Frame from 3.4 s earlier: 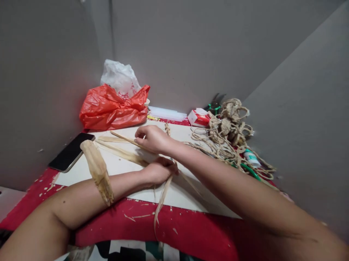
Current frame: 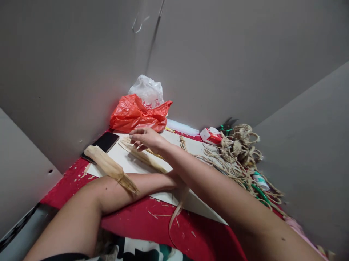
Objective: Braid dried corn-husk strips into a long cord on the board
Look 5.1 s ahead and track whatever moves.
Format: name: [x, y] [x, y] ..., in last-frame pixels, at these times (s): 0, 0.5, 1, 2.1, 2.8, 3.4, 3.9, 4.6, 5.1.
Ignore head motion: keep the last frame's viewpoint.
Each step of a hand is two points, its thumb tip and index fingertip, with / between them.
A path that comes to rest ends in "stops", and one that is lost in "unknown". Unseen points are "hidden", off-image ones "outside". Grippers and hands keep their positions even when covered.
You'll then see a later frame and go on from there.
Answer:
wide corn husk: [110, 167] [133, 154] [203, 200] [230, 211] [195, 215] [195, 224] [204, 226] [217, 203] [205, 239]
torn corn-husk strip: hidden hidden hidden hidden hidden hidden hidden outside [297, 168]
right hand: [127, 139]/[128, 138] [129, 151]/[130, 147] [222, 208]/[224, 205] [229, 174]/[217, 170] [204, 193]/[206, 198] [203, 189]/[208, 196] [208, 180]/[213, 189] outside [206, 208]/[213, 220]

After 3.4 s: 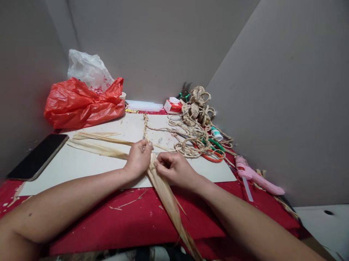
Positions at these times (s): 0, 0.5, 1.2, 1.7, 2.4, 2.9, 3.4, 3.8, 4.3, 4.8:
braided corn-husk cord: [146, 130] [146, 131] [144, 131] [144, 133] [146, 136] [153, 136] [156, 134] stops
wide corn husk: [166, 197] [175, 195] [184, 169] [177, 207] [65, 140] stops
torn corn-husk strip: hidden hidden [320, 92] [221, 116] [152, 133] [195, 170] [181, 151] [171, 148] [175, 147] [179, 146]
left hand: [152, 143]/[152, 152] [151, 142]/[152, 149] [150, 142]/[150, 149] [152, 148]/[153, 154] [154, 150]/[155, 155] [160, 149]/[161, 153] [162, 147]/[164, 152] [161, 146]/[164, 150] [160, 147]/[155, 155] [158, 146]/[152, 154]
right hand: [158, 165]/[163, 170] [162, 155]/[168, 161] [285, 101]/[296, 107] [157, 185]/[167, 193] [134, 110]/[131, 118] [170, 141]/[166, 148] [172, 142]/[169, 140] [170, 143]/[170, 145] [160, 157]/[161, 152] [162, 156]/[161, 153]

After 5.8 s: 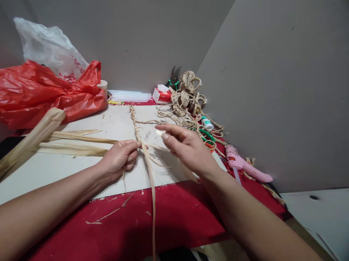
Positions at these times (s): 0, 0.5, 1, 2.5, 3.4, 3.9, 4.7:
torn corn-husk strip: [183, 163] [181, 156] hidden [122, 196] [136, 194] [137, 194] hidden
left hand: [142, 144]/[135, 151] [141, 145]/[135, 151] [141, 145]/[137, 153] [142, 148]/[135, 154] [143, 144]/[138, 155] [140, 147]/[141, 151] [140, 155]/[143, 159]
right hand: [164, 135]/[156, 129] [157, 131]/[162, 131] unknown

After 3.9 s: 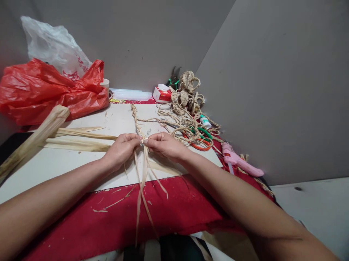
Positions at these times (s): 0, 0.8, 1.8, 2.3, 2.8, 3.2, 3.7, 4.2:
left hand: [143, 143]/[144, 147] [143, 150]/[145, 154] [146, 145]/[145, 151] [149, 146]/[146, 149] [149, 147]/[146, 149] [149, 149]/[146, 150] [148, 146]/[143, 153] [147, 149]/[143, 156]
right hand: [142, 143]/[152, 151] [143, 147]/[148, 153] [146, 147]/[157, 151] [147, 149]/[155, 152] [148, 146]/[152, 152] [147, 146]/[152, 153] [147, 150]/[150, 156] [152, 149]/[158, 156]

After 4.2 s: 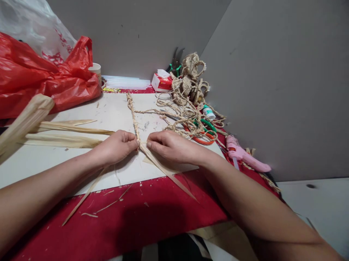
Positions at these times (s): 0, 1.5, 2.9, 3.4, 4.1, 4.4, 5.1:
short tapered corn-husk strip: hidden hidden hidden hidden hidden [159, 166] [242, 148]
right hand: [148, 145]/[155, 153] [140, 142]/[151, 149] [141, 143]/[144, 150] [144, 146]/[146, 155] [142, 174]/[151, 186] [162, 153]/[164, 155] [216, 114]/[222, 119]

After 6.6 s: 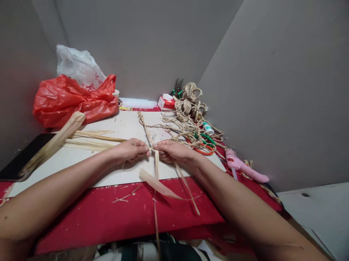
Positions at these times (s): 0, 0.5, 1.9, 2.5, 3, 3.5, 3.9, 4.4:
short tapered corn-husk strip: [160, 188] [161, 199] [128, 165] [139, 165] [142, 169] [144, 167] [138, 167] hidden
left hand: [151, 151]/[149, 156] [151, 162]/[142, 167] [139, 152]/[140, 154] [151, 146]/[149, 144] [155, 148]/[151, 143] [156, 148]/[153, 141] [157, 152]/[155, 154] [151, 151]/[150, 158]

